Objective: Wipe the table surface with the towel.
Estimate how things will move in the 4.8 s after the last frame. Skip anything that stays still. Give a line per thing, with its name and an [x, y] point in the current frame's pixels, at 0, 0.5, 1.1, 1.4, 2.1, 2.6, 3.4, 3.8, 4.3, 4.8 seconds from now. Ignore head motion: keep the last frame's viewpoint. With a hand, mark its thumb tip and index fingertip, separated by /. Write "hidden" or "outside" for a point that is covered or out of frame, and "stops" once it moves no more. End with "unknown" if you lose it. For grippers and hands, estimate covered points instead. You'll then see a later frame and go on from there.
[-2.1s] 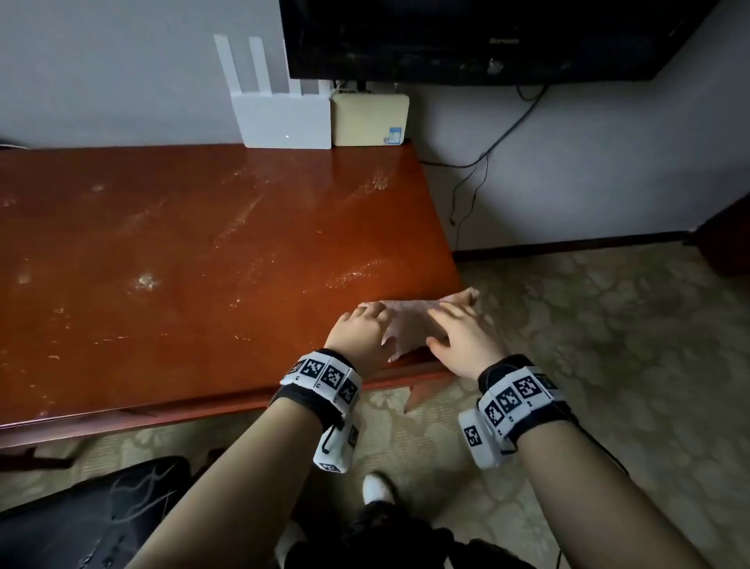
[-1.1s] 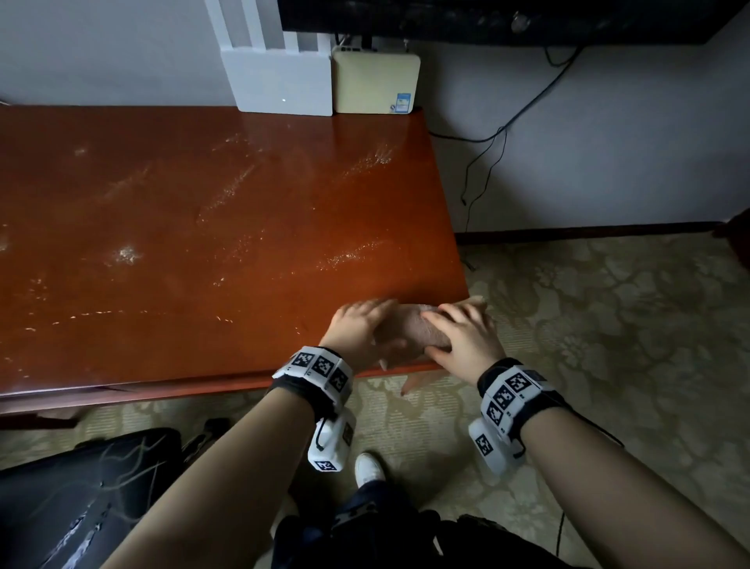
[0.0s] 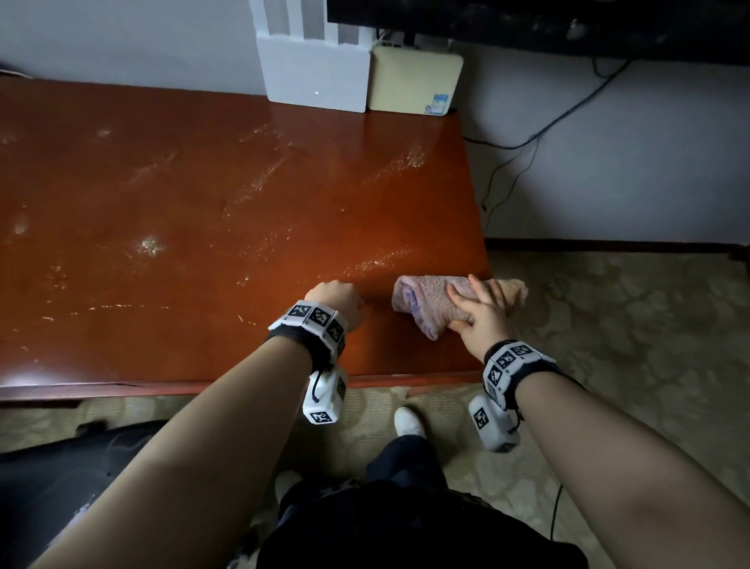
pink and orange towel: [454, 302] [455, 249] [464, 249] [463, 248] [458, 191] [453, 159] [449, 142] [447, 138] [438, 140] [436, 149]
left hand: [364, 302]/[354, 311] [374, 293]/[364, 301] [463, 280]/[483, 252] [450, 279]/[480, 252] [444, 220]/[471, 191] [443, 185]/[467, 160] [467, 157]/[479, 134] [467, 148]/[473, 123] [449, 130]/[435, 126] [455, 159]/[458, 129]
right hand: [453, 320]/[449, 285] [458, 268]/[447, 238] [482, 323]/[489, 294] [482, 324]/[483, 295] [477, 255]/[474, 228] [469, 213]/[468, 193] [470, 200]/[463, 172] [465, 191]/[464, 164] [461, 195]/[458, 163] [460, 197]/[458, 164]

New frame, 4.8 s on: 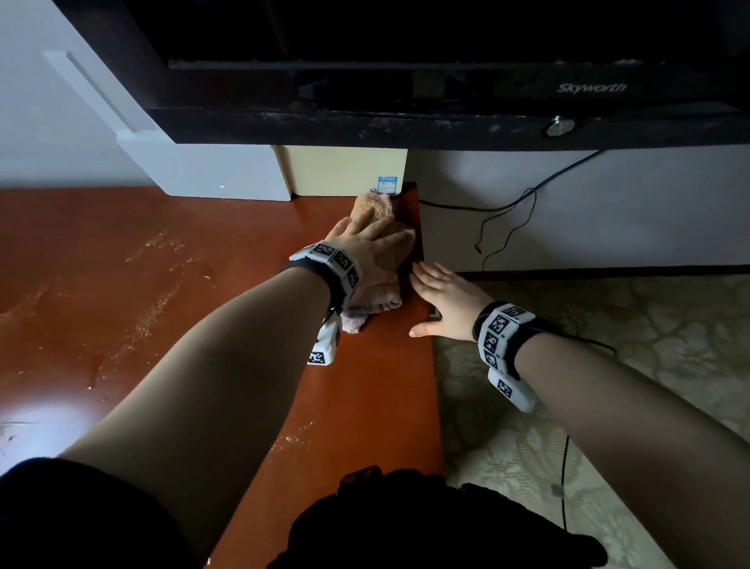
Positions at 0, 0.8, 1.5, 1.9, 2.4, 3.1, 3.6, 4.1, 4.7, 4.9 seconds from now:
pink and orange towel: [376, 258] [332, 245] [321, 256] [317, 304] [320, 373] [313, 467] [303, 532] [298, 559] [281, 551] [272, 546]
left hand: [400, 275]/[406, 226] [370, 223]/[324, 195] [368, 259]/[338, 226] [366, 308]/[327, 271] [370, 373]/[328, 332] [366, 485]/[329, 422] [347, 566]/[333, 489] outside/[295, 502] outside/[316, 528] outside/[305, 536]
right hand: [406, 329]/[409, 270] [403, 328]/[406, 270] [387, 353]/[398, 291] [389, 386]/[401, 320] [394, 437]/[406, 370] [390, 531]/[407, 465] outside/[412, 513] outside/[410, 515] outside/[365, 505] outside/[365, 504]

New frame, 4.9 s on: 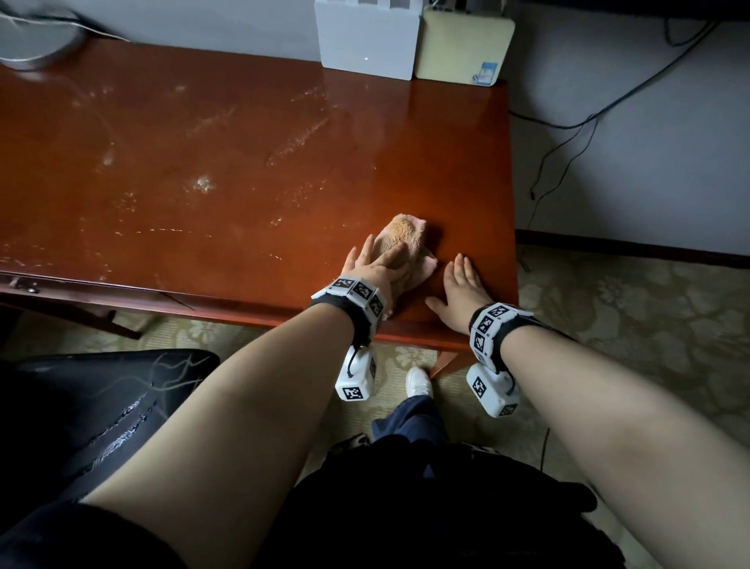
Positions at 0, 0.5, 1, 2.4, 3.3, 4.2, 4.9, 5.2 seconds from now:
pink and orange towel: [393, 259] [370, 262] [349, 274] [356, 251] [375, 186] [378, 135] [380, 99] [380, 87]
left hand: [401, 298]/[415, 261] [378, 287]/[390, 245] [339, 284]/[352, 264] [371, 272]/[333, 230] [395, 206]/[355, 164] [409, 152]/[361, 116] [402, 118]/[364, 82] [405, 86]/[373, 59]
right hand: [428, 298]/[454, 264] [428, 299]/[453, 264] [428, 299]/[453, 265] [422, 296]/[447, 254] [427, 222]/[441, 193] [421, 159]/[437, 135] [418, 132]/[439, 109] [418, 132]/[438, 108]

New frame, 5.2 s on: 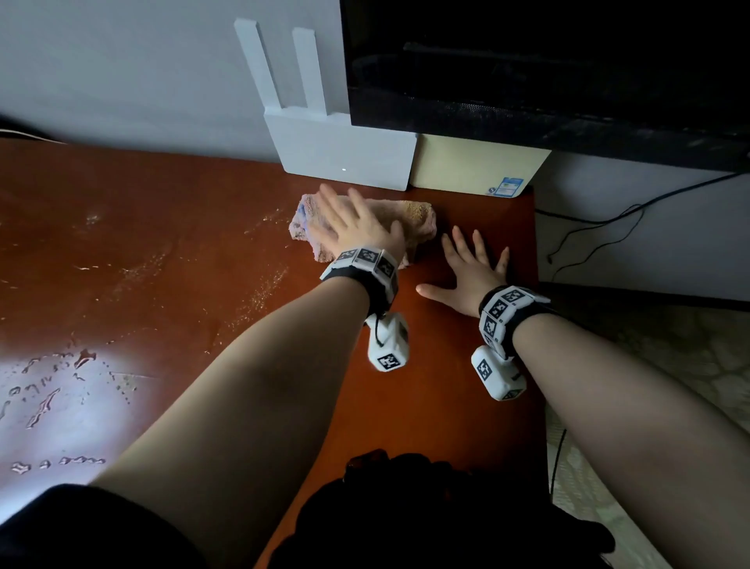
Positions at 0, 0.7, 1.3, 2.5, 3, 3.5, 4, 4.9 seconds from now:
pink and orange towel: [363, 225] [361, 232] [367, 234] [357, 218] [357, 216] [345, 224] [328, 277] [308, 410]
left hand: [397, 226]/[352, 185] [384, 228]/[377, 213] [366, 210]/[347, 193] [363, 236]/[352, 184] [379, 229]/[373, 188] [367, 241]/[357, 201] [352, 294]/[340, 252] [333, 435]/[326, 380]
right hand: [416, 287]/[442, 237] [416, 287]/[443, 237] [416, 288]/[443, 238] [415, 287]/[444, 238] [415, 288]/[443, 238] [416, 290]/[441, 249] [411, 327]/[427, 282] [385, 444]/[394, 390]

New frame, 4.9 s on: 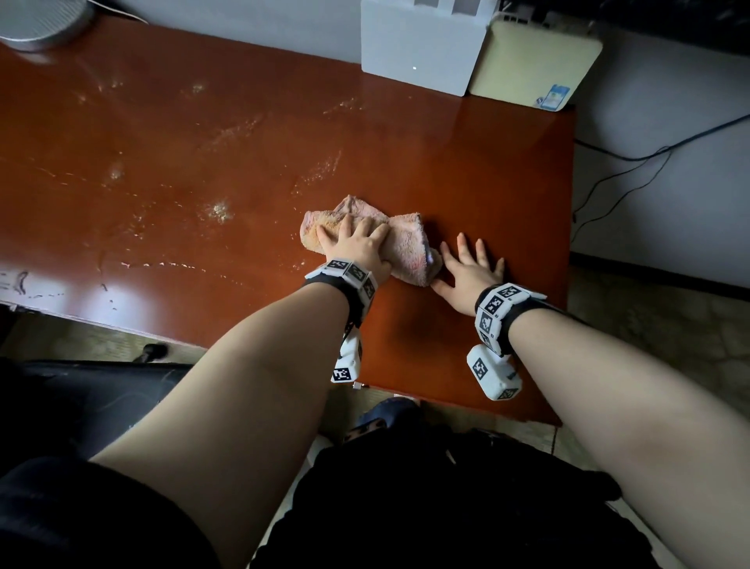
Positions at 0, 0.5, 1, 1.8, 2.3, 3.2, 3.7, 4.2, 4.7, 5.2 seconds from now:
pink and orange towel: [370, 241] [344, 293] [318, 327] [309, 308] [278, 309] [235, 304] [244, 293] [270, 259] [298, 206] [323, 152]
left hand: [390, 261]/[387, 221] [346, 316]/[368, 276] [328, 337]/[349, 317] [332, 363]/[322, 290] [293, 350]/[304, 304] [283, 300]/[207, 274] [303, 310]/[238, 265] [308, 291]/[270, 234] [330, 239]/[300, 182] [357, 179]/[324, 130]
right hand: [430, 281]/[441, 244] [410, 337]/[423, 298] [402, 351]/[417, 317] [401, 351]/[415, 317] [373, 333]/[396, 301] [356, 322]/[384, 293] [345, 319]/[378, 282] [336, 298]/[378, 257] [359, 240]/[396, 206] [384, 186]/[417, 156]

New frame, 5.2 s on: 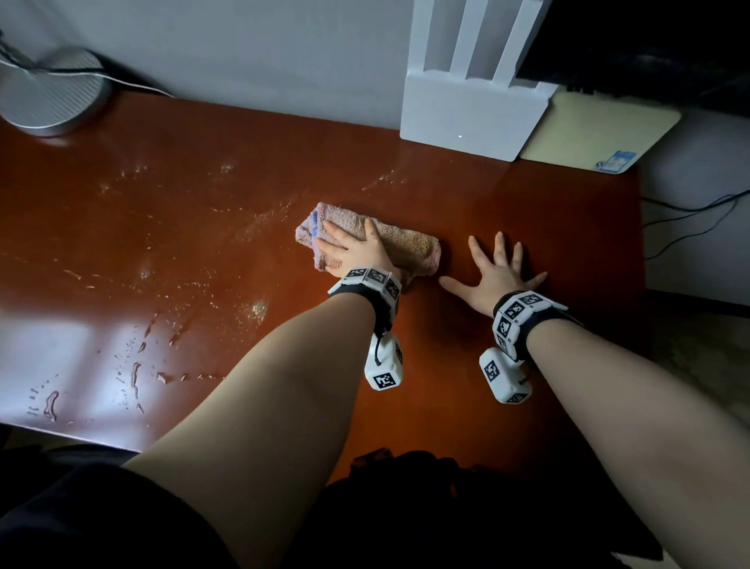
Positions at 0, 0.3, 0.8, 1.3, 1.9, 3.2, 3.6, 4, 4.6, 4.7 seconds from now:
pink and orange towel: [367, 243] [373, 222] [378, 193] [378, 180] [378, 181] [351, 187] [353, 178] [339, 152] [330, 152] [321, 153]
left hand: [406, 272]/[366, 218] [400, 250]/[370, 198] [408, 216]/[375, 169] [417, 200]/[379, 153] [380, 204]/[412, 163] [337, 195]/[364, 157] [345, 187]/[364, 148] [336, 158]/[337, 121] [374, 155]/[355, 128] [366, 152]/[341, 127]
right hand: [437, 280]/[468, 239] [439, 257]/[474, 221] [438, 228]/[478, 198] [436, 228]/[477, 196] [437, 227]/[445, 201] [404, 232]/[411, 194] [381, 230]/[392, 188] stops

